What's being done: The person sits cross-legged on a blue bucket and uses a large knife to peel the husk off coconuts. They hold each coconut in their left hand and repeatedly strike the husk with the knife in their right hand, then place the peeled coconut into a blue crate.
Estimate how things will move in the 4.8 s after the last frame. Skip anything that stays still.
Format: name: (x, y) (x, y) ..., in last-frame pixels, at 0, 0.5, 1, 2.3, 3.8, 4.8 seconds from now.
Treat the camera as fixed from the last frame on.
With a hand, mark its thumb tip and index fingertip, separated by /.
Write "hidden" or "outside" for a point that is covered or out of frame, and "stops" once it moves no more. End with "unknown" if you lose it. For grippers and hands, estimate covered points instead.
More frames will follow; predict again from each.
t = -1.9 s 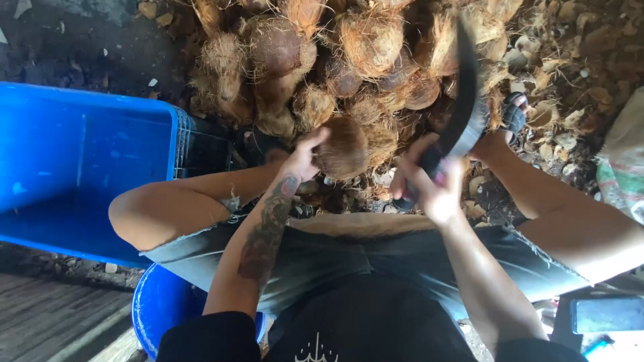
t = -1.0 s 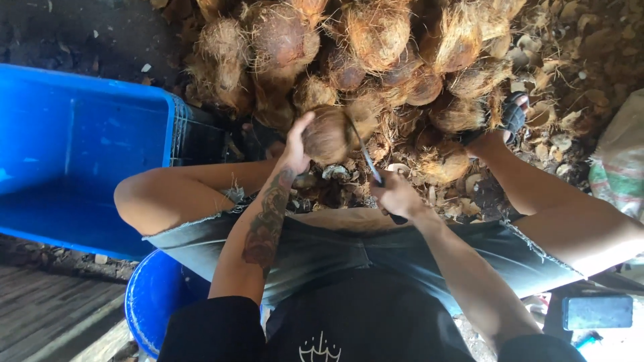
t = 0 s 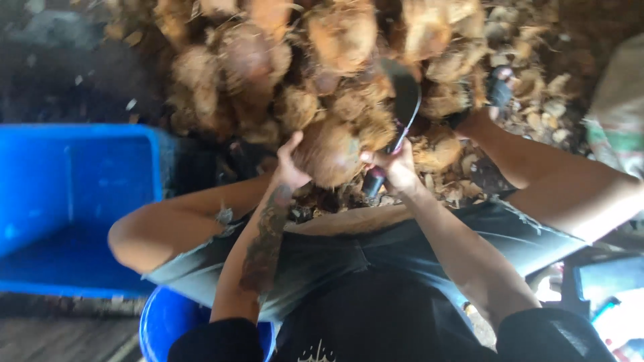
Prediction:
round brown coconut: (329, 153) (339, 168) (315, 148) (298, 138) (301, 137) (303, 138)
large curved knife: (404, 116) (464, 89) (528, 57) (351, 170) (355, 174) (350, 177)
fibrous piece of coconut husk: (375, 131) (491, 54) (523, 39) hidden hidden hidden
left hand: (302, 124)/(331, 124) (350, 163)/(347, 129) (293, 127)/(311, 123) (269, 117)/(291, 113) (270, 116)/(291, 112) (278, 118)/(293, 116)
right hand: (356, 156)/(369, 140) (405, 112)/(414, 111) (504, 78)/(499, 81) (351, 204)/(355, 207) (357, 204)/(358, 210) (350, 213)/(351, 201)

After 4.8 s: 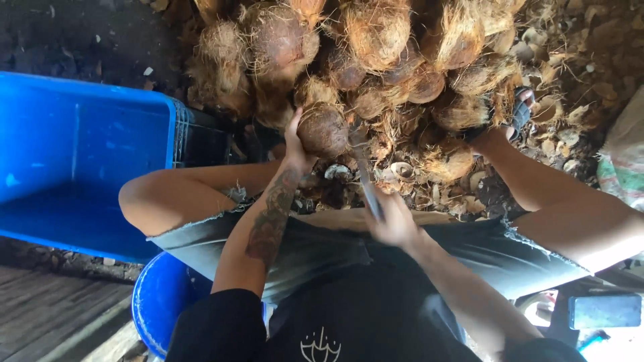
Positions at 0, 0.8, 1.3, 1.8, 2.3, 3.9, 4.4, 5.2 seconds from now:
large curved knife: (364, 176) (375, 163) (379, 173) (371, 173) (362, 160) (365, 175) (375, 178) (363, 166)
left hand: (302, 106)/(316, 107) (287, 104)/(330, 103) (297, 104)/(324, 105) (294, 105)/(317, 104) (303, 110)/(320, 111) (302, 107)/(318, 105) (300, 110)/(320, 111) (300, 116)/(317, 117)
right hand: (360, 211)/(362, 200) (373, 199)/(376, 212) (373, 207)/(372, 213) (367, 204)/(367, 211) (357, 199)/(363, 200) (359, 205)/(366, 206) (375, 206)/(371, 210) (374, 208)/(372, 206)

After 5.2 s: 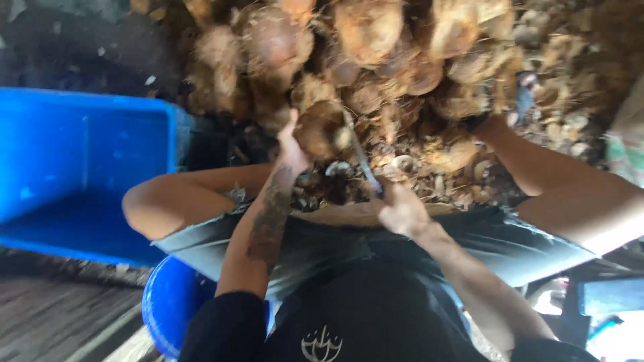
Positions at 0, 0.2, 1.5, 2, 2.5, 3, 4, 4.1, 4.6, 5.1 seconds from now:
large curved knife: (362, 159) (370, 173) (397, 159) (385, 162) (374, 164) (357, 162) (430, 195) (430, 204) (453, 161) (367, 165)
left hand: (298, 112)/(315, 113) (303, 112)/(318, 110) (300, 104)/(318, 109) (307, 109)/(323, 116) (293, 108)/(314, 104) (301, 106)/(315, 105) (300, 106)/(312, 101) (301, 108)/(312, 104) (295, 110)/(315, 110) (314, 113)/(323, 111)
right hand: (375, 200)/(373, 199) (364, 212)/(367, 219) (383, 192)/(383, 195) (380, 191)/(380, 204) (371, 200)/(372, 203) (364, 198)/(366, 197) (371, 222)/(372, 230) (367, 200)/(366, 203) (390, 200)/(385, 204) (374, 192)/(371, 207)

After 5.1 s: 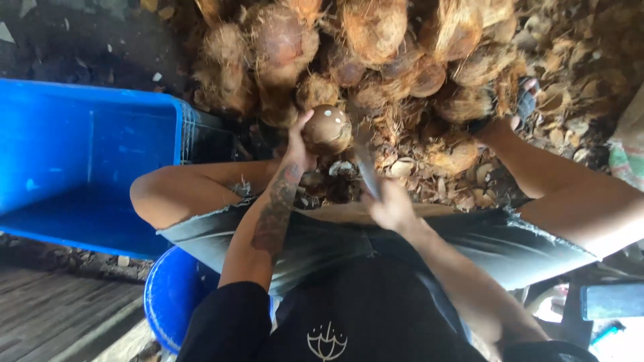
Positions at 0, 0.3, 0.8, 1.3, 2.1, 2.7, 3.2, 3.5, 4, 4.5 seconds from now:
large curved knife: (366, 163) (387, 147) (363, 158) (386, 181) (389, 153) (395, 140) (378, 158) (450, 183) (417, 135) (388, 148)
left hand: (314, 112)/(323, 111) (304, 106)/(317, 107) (314, 114)/(317, 113) (308, 106)/(319, 107) (304, 106)/(320, 108) (290, 99)/(319, 97) (302, 96)/(321, 98) (310, 102)/(315, 111) (321, 108)/(329, 115) (309, 105)/(326, 110)
right hand: (373, 190)/(369, 205) (378, 188)/(375, 197) (366, 192)/(366, 196) (372, 191)/(374, 200) (379, 190)/(376, 188) (382, 181)/(379, 186) (371, 188)/(374, 198) (385, 182)/(380, 181) (384, 182)/(378, 186) (382, 184)/(378, 187)

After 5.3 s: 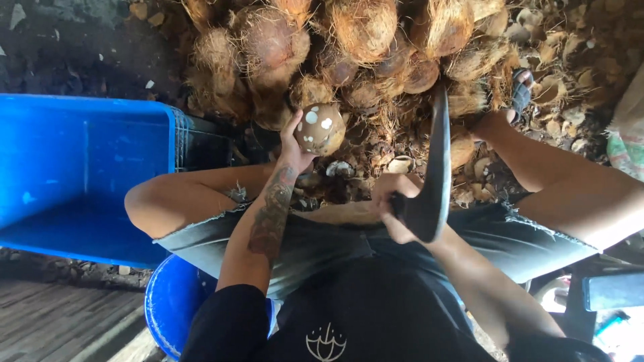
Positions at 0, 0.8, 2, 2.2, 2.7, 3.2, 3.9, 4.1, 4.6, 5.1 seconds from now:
large curved knife: (436, 176) (371, 164) (465, 203) (376, 164) (362, 157) (397, 117) (403, 138) (358, 156) (445, 186) (380, 156)
left hand: (302, 105)/(314, 109) (300, 104)/(320, 106) (305, 110)/(314, 115) (295, 109)/(313, 104) (303, 107)/(318, 111) (286, 103)/(306, 104) (307, 108)/(317, 115) (310, 107)/(316, 113) (303, 113)/(312, 112) (307, 107)/(325, 116)
right hand: (376, 199)/(377, 198) (370, 196)/(370, 210) (360, 199)/(364, 194) (363, 184)/(366, 195) (361, 186)/(366, 194) (362, 189)/(368, 177) (382, 187)/(380, 187) (381, 189)/(376, 177) (370, 203)/(369, 198) (374, 193)/(375, 186)

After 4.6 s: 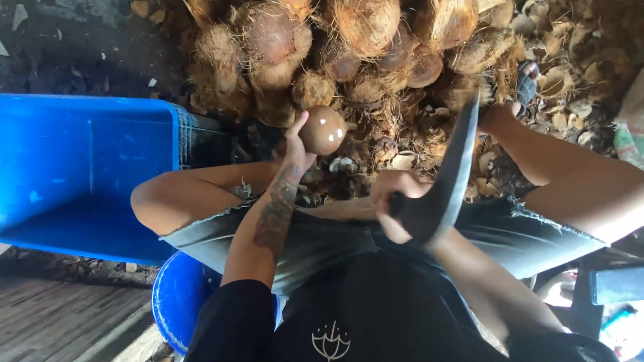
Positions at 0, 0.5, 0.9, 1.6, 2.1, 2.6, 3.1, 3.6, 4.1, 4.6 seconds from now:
round brown coconut: (323, 130) (329, 134) (323, 125) (327, 133) (329, 126) (330, 126) (262, 92) (15, 184) (170, 159) (96, 198)
large curved knife: (451, 181) (384, 152) (369, 137) (344, 156) (388, 105) (416, 92) (415, 111) stops
left hand: (306, 110)/(315, 109) (310, 103)/(328, 112) (297, 96)/(319, 100) (314, 108)/(326, 117) (322, 106)/(330, 113) (322, 115)/(325, 116) (275, 73)/(288, 66) (118, 213)/(84, 228) (164, 229)/(128, 234) (154, 225)/(120, 236)
right hand: (374, 199)/(374, 194) (378, 188)/(379, 181) (373, 182)/(375, 168) (372, 192)/(372, 173) (383, 148)/(394, 138) (396, 131)/(410, 123) (353, 57)/(348, 62) (117, 111)/(89, 78) (214, 156)/(200, 143) (149, 139)/(145, 141)

